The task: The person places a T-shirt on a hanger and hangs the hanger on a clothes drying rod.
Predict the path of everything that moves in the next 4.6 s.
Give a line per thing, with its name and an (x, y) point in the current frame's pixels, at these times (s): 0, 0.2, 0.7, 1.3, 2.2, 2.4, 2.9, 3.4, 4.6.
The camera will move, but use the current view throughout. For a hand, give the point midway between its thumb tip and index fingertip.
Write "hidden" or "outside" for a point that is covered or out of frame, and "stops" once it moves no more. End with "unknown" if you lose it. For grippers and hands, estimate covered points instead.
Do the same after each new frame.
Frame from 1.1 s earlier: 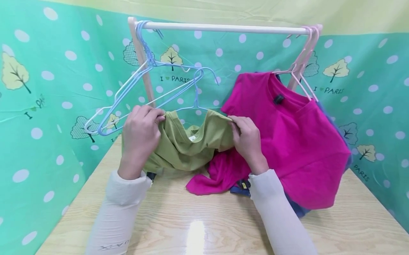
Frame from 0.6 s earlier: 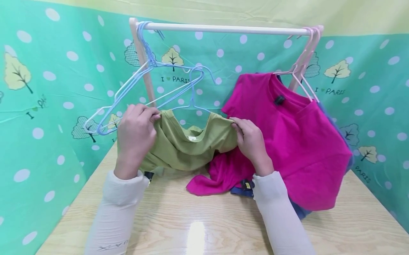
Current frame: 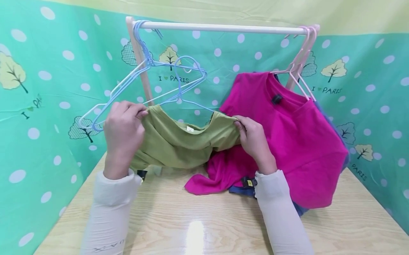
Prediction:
olive green T-shirt: (182, 145) (181, 143) (182, 136) (187, 140) (194, 148) (194, 150) (190, 150) (189, 149) (187, 153)
light blue wire hanger: (180, 100) (176, 99) (169, 93) (184, 98) (209, 111) (209, 115) (214, 114) (220, 111) (212, 115)
left hand: (141, 108) (137, 106) (131, 104) (147, 109) (171, 117) (171, 120) (163, 125) (154, 125) (159, 129)
right hand: (232, 120) (235, 119) (242, 118) (238, 112) (223, 117) (223, 119) (228, 118) (234, 116) (228, 119)

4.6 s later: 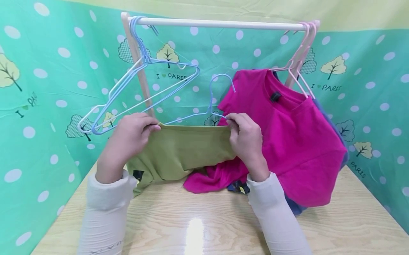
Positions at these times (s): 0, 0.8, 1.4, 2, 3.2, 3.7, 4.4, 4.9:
olive green T-shirt: (185, 152) (187, 151) (189, 153) (191, 153) (188, 157) (188, 158) (186, 151) (190, 144)
light blue wire hanger: (210, 113) (214, 110) (213, 112) (214, 112) (214, 118) (214, 120) (205, 101) (202, 88)
left hand: (157, 128) (157, 129) (164, 128) (166, 127) (169, 138) (166, 138) (145, 134) (138, 126)
right hand: (226, 118) (229, 115) (227, 117) (214, 122) (213, 118) (212, 118) (202, 99) (199, 86)

